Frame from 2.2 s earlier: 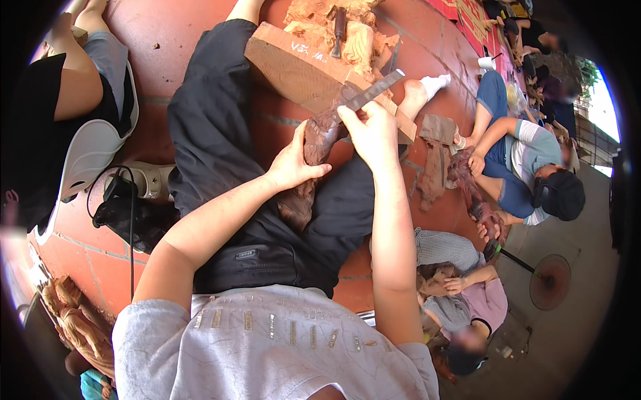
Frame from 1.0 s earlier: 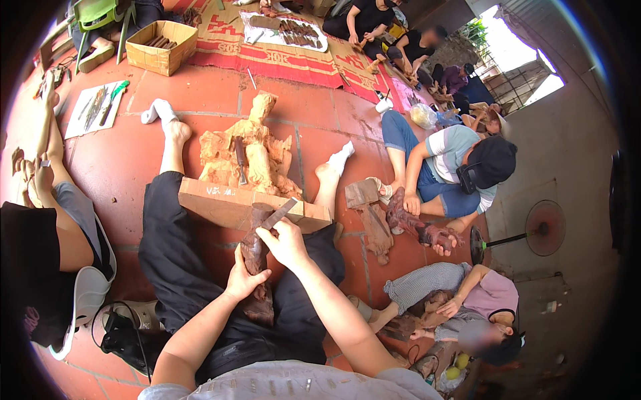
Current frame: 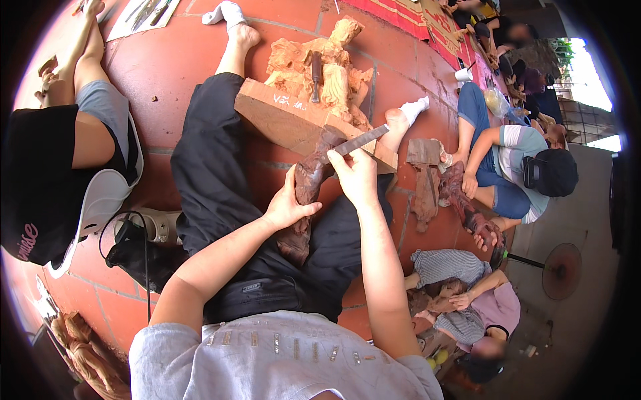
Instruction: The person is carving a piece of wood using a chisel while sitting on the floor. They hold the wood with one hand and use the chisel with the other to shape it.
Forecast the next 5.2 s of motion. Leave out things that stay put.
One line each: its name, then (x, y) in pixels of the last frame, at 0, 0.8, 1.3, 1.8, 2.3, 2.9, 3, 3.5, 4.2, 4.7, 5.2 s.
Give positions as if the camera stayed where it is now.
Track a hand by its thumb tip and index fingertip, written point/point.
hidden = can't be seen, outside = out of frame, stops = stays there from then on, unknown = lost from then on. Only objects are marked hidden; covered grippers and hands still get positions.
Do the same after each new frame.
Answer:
flat metal chisel blade: (359, 142) (350, 148) (356, 135) (349, 131) (351, 135) (362, 134) (350, 137) (362, 137) (350, 142) (363, 139) (360, 131)

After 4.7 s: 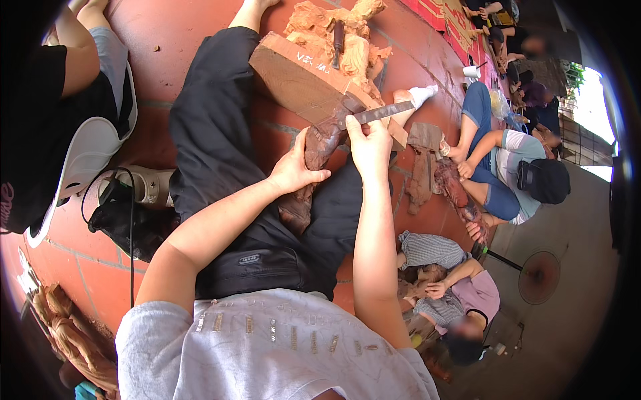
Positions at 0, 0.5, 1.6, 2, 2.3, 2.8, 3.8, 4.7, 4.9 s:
flat metal chisel blade: (381, 112) (378, 104) (361, 111) (380, 109) (379, 113) (374, 126) (370, 122) (384, 128) (385, 170)
right hand: (346, 117)/(350, 120) (345, 113)/(348, 114) (342, 116)/(349, 116) (346, 118)/(349, 121) (346, 125)/(347, 119) (336, 134)/(342, 127) (339, 127)/(346, 124) (356, 129)/(353, 125) (365, 165)/(362, 162)

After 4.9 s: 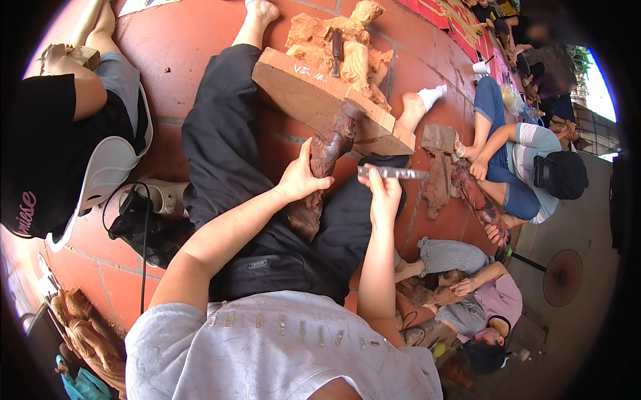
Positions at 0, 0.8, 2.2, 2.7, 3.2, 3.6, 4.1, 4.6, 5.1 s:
dark brown carved wooden figurine: (322, 170) (326, 152) (322, 152) (319, 147) (319, 146) (313, 158) (317, 156) (319, 146) (314, 155)
flat metal chisel blade: (393, 173) (390, 203) (333, 119) (349, 107) (347, 103) (342, 111) (344, 116) (364, 109) (332, 120)
left hand: (331, 183)/(311, 136) (321, 163)/(333, 145) (332, 151)/(317, 125) (329, 149)/(316, 128) (329, 149)/(316, 128) stops
right hand: (372, 170)/(369, 167) (382, 195)/(375, 184) (326, 118)/(333, 115) (325, 116)/(332, 113) (325, 112)/(333, 108) (323, 113)/(330, 112) (329, 122)/(335, 118) (337, 116)/(342, 115) (323, 125)/(330, 121)

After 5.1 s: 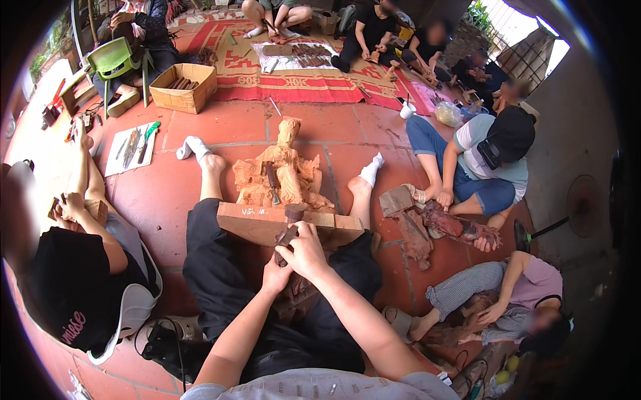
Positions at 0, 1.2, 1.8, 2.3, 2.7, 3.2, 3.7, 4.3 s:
flat metal chisel blade: (286, 238) (295, 221) (294, 233) (309, 216) (316, 215) (298, 225) (307, 216) (308, 211)
right hand: (282, 245)/(286, 239) (283, 236)/(287, 230) (285, 240)/(290, 234) (290, 236)/(293, 229) (292, 236)/(296, 230) (286, 239)/(291, 233) (288, 233)/(293, 228) (289, 230)/(295, 226)

